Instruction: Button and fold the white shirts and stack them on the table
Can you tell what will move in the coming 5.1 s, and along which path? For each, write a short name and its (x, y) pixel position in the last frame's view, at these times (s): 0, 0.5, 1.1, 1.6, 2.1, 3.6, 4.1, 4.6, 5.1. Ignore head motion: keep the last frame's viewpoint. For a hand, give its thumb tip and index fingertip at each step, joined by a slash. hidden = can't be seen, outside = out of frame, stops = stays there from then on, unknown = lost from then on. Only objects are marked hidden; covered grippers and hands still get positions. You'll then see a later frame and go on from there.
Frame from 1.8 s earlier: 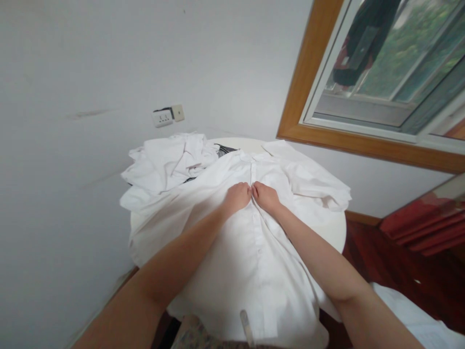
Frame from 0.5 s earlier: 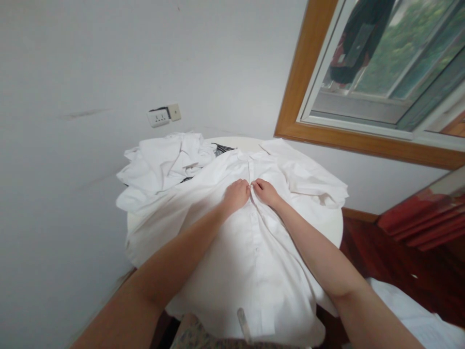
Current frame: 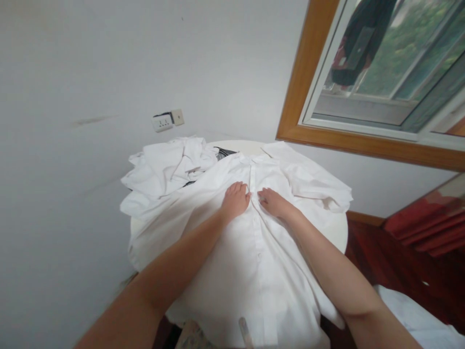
white button-up shirt: (250, 240) (247, 228) (246, 223) stops
left hand: (249, 194)/(247, 187) (247, 184)/(245, 177) (247, 188)/(246, 181) (245, 188)/(249, 177) (245, 189)/(249, 181) (248, 194)/(247, 200) stops
right hand: (261, 199)/(258, 194) (257, 190)/(256, 182) (256, 185)/(255, 179) (256, 188)/(252, 181) (261, 189)/(257, 187) (254, 199)/(254, 200) (255, 201)/(258, 202) (255, 199)/(254, 200) (253, 201)/(253, 200)

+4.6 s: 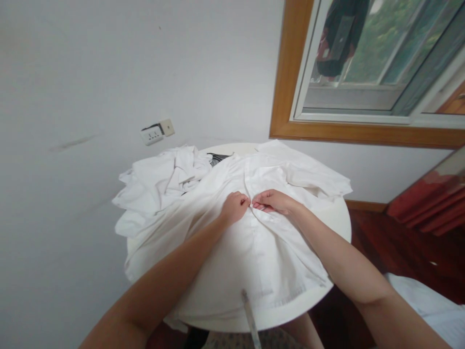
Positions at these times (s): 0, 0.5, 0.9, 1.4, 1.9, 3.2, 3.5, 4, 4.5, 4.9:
white button-up shirt: (247, 229) (247, 228) (247, 227) (247, 228) (245, 229) (247, 229) (247, 230) (247, 223) (250, 213) (251, 214)
left hand: (248, 199)/(248, 206) (246, 200)/(247, 207) (247, 196)/(247, 205) (246, 198)/(246, 203) (246, 198)/(246, 204) (248, 199)/(248, 204) (247, 199)/(247, 202) (246, 195)/(247, 197) (249, 191)/(249, 188) (257, 215)/(249, 213)
right hand: (254, 203)/(253, 204) (252, 205)/(253, 204) (252, 203)/(250, 202) (251, 203)/(251, 203) (250, 197)/(251, 202) (252, 195)/(254, 205) (251, 197)/(256, 207) (261, 215)/(265, 212) (261, 204)/(264, 204) (269, 210)/(270, 208)

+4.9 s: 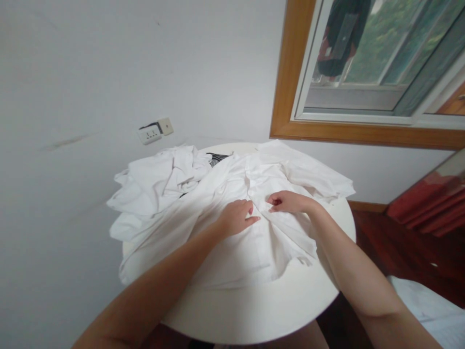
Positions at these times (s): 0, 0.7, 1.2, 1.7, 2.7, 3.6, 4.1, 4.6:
left hand: (258, 218)/(250, 215) (255, 219)/(253, 218) (254, 217)/(250, 220) (253, 218)/(250, 218) (248, 217)/(247, 218) (248, 216)/(248, 217) (252, 209)/(246, 213) unknown
right hand: (270, 212)/(272, 210) (262, 218)/(265, 218) (262, 218)/(258, 215) (261, 219)/(258, 215) (257, 216)/(255, 218) (257, 218)/(255, 222) (253, 207)/(256, 215) (250, 208)/(252, 213)

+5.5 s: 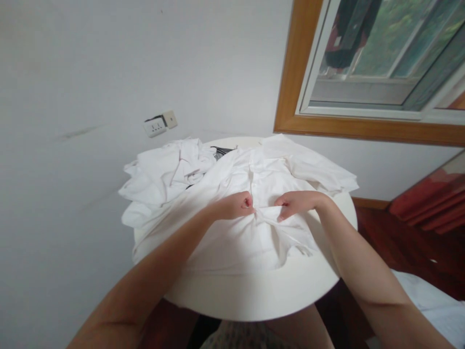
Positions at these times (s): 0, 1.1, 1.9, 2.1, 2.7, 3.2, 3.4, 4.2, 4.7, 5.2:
white button-up shirt: (251, 211) (251, 211) (250, 211) (251, 213) (255, 216) (254, 210) (255, 219) (261, 239) (260, 246) (263, 257)
left hand: (255, 213)/(251, 208) (255, 263)/(257, 248) (282, 255)/(281, 242) (284, 252)/(282, 238) (289, 291)/(283, 270) (251, 204)/(253, 192) (251, 220)/(251, 204) (257, 223)/(258, 211) (264, 208)/(261, 194) (269, 218)/(259, 207)
right hand: (280, 221)/(282, 217) (280, 243)/(267, 235) (277, 202)/(284, 205) (277, 199)/(281, 197) (324, 214)/(314, 205) (278, 198)/(274, 187) (276, 210)/(272, 196) (263, 218)/(260, 201) (278, 189)/(275, 184) (280, 218)/(279, 202)

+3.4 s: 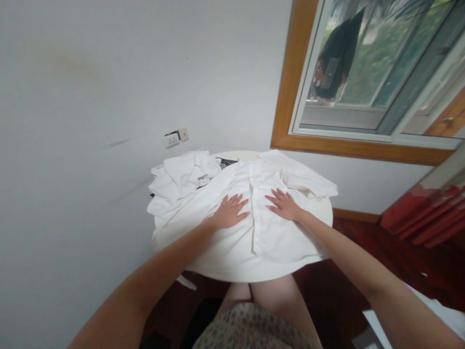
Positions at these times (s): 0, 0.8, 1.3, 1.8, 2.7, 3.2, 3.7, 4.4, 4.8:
white button-up shirt: (251, 215) (255, 230) (255, 238) (257, 244) (259, 245) (257, 245) (259, 245) (259, 244) (262, 246)
left hand: (248, 215)/(249, 203) (252, 216)/(254, 208) (259, 206)/(257, 195) (262, 212)/(255, 205) (251, 203)/(252, 198) (248, 204)/(250, 198) (254, 202)/(256, 195) (254, 202)/(257, 195) (260, 210)/(261, 198)
right hand: (269, 208)/(266, 198) (258, 213)/(256, 201) (270, 192)/(268, 188) (271, 214)/(272, 202) (268, 208)/(268, 199) (260, 196)/(258, 193) (260, 190)/(257, 190) (260, 204)/(257, 200) (267, 191)/(270, 184)

